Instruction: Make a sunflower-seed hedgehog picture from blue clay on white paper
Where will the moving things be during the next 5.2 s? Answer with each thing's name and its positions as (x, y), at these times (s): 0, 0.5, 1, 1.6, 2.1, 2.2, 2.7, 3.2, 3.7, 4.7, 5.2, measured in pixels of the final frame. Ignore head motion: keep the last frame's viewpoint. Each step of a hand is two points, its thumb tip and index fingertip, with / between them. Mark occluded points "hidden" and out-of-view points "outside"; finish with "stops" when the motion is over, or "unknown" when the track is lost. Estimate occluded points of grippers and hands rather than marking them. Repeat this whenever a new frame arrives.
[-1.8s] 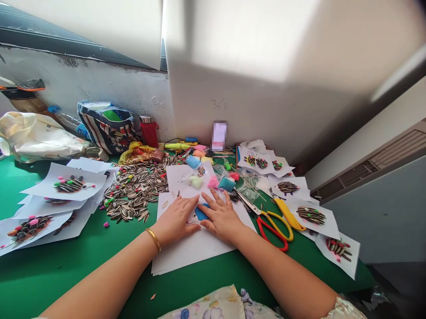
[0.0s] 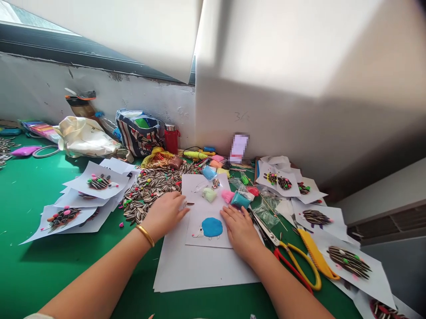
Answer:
handful of sunflower seeds: hidden hidden (158, 170) (159, 189) (163, 194) (161, 192) (183, 209) (184, 213) (186, 217) (191, 226) (188, 217)
striped sunflower seed: hidden hidden hidden hidden hidden hidden hidden hidden hidden (198, 215) (212, 218)
left hand: (188, 209)/(186, 202) (178, 184)/(172, 180) (160, 163)/(161, 170) (161, 180)/(162, 184) (165, 183)/(165, 189) (162, 184)/(162, 189) (186, 199)/(187, 202) (188, 203)/(190, 206) (191, 207)/(195, 212) (198, 207)/(201, 224) (196, 206)/(195, 213)
right hand: (230, 224)/(220, 213) (228, 224)/(218, 213) (228, 224)/(218, 214) (222, 231)/(211, 222) (139, 284)/(128, 283) (160, 251)/(149, 248) (213, 226)/(214, 208) (214, 215)/(207, 204) (217, 217)/(209, 207) (205, 215)/(204, 219) (218, 219)/(211, 217)

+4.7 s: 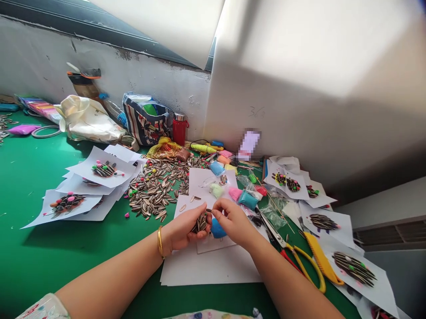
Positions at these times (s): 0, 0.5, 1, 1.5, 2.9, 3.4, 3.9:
handful of sunflower seeds: (200, 222) (197, 213) (197, 211) (198, 213) (195, 210) (199, 214) (200, 220)
striped sunflower seed: (209, 211) (221, 215) (222, 219) (214, 230) stops
left hand: (208, 203)/(211, 220) (206, 202)/(205, 209) (205, 201)/(204, 207) (205, 200)/(205, 208) (201, 195)/(203, 205) (203, 198)/(210, 209) (202, 196)/(205, 216)
right hand: (215, 212)/(214, 215) (226, 216)/(219, 214) (227, 220)/(223, 218) (219, 227)/(216, 230) (222, 250)/(218, 210) (221, 216)/(214, 208) (204, 210)/(202, 212)

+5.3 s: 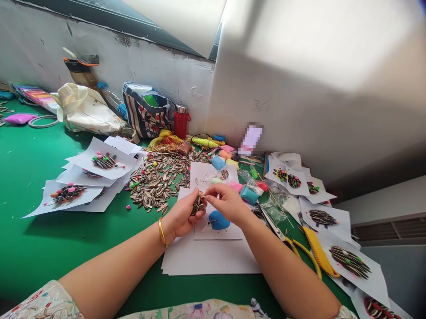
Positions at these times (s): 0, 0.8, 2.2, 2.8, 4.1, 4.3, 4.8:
handful of sunflower seeds: (198, 206) (198, 205) hidden (199, 216) (201, 212) (203, 214) (202, 221)
striped sunflower seed: (203, 197) (214, 218) stops
left hand: (200, 188)/(204, 199) (202, 190)/(203, 199) (210, 218)/(212, 224) (212, 205)/(212, 212) (208, 195)/(212, 207) (210, 197)/(213, 209) (213, 202)/(212, 216)
right hand: (207, 197)/(205, 198) (218, 215)/(214, 215) (217, 216)/(213, 218) (221, 212)/(216, 211) (218, 213)/(211, 209) (210, 221)/(204, 218) (208, 223)/(205, 222)

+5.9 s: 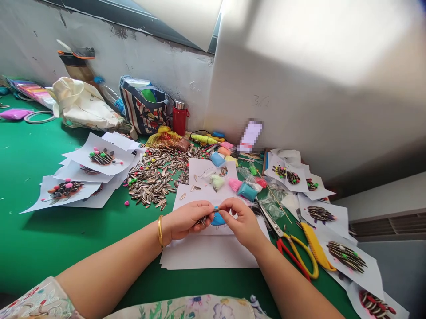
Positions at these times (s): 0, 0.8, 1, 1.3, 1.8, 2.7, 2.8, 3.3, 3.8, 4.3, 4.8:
handful of sunflower seeds: (202, 221) (196, 204) (196, 204) (196, 204) (196, 205) (205, 217) (205, 218) (206, 219) (197, 205) stops
striped sunflower seed: (216, 210) (215, 219) (215, 219) (214, 219) (213, 220) hidden hidden hidden (213, 221) stops
left hand: (216, 208)/(211, 218) (205, 193)/(203, 200) (205, 192)/(203, 199) (205, 193)/(203, 200) (206, 193)/(204, 200) (214, 206)/(215, 213) (215, 206)/(215, 216) (218, 207)/(212, 217) (206, 192)/(204, 202) stops
right hand: (222, 212)/(219, 212) (219, 219)/(218, 222) (219, 218)/(219, 222) (218, 219)/(218, 222) (218, 218)/(217, 223) (208, 224)/(207, 222) (212, 222)/(209, 223) (221, 217)/(217, 215) (222, 220)/(221, 224) stops

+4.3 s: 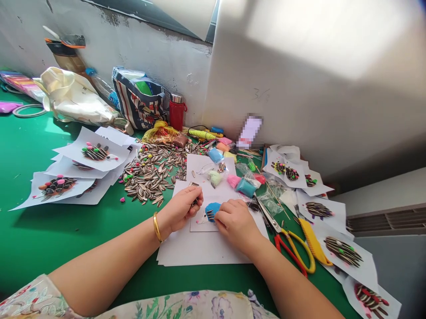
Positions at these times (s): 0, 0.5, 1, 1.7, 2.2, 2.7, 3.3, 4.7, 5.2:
left hand: (204, 188)/(201, 198) (205, 188)/(202, 198) (203, 190)/(202, 198) (201, 188)/(201, 196) (197, 184)/(201, 193) (201, 192)/(204, 194) (202, 194)/(202, 197) (207, 196)/(207, 199) (209, 202)/(209, 207)
right hand: (218, 216)/(220, 223) (217, 216)/(220, 222) (218, 211)/(224, 216) (232, 207)/(221, 196) (232, 208)/(220, 197) (220, 208)/(213, 199) (206, 203)/(202, 204) (216, 204)/(210, 203) (216, 202)/(214, 204)

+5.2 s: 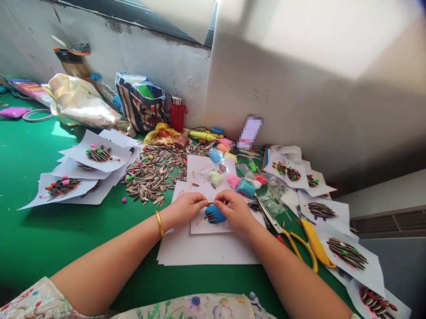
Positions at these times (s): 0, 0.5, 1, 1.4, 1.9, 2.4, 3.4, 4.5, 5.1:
handful of sunflower seeds: hidden hidden hidden hidden hidden (188, 197) (199, 212) hidden hidden
left hand: (208, 202)/(209, 208) (201, 213)/(207, 213) (203, 219)/(206, 219) (202, 218)/(205, 217) (203, 210)/(207, 209) (191, 180)/(203, 190) (211, 197)/(216, 206) (204, 200)/(207, 205) (199, 208)/(208, 207)
right hand: (216, 202)/(214, 204) (215, 207)/(212, 209) (214, 208)/(211, 210) (213, 208)/(210, 210) (217, 203)/(213, 203) (219, 199)/(213, 199) (209, 207)/(204, 208) (216, 202)/(214, 204) (214, 205)/(211, 206)

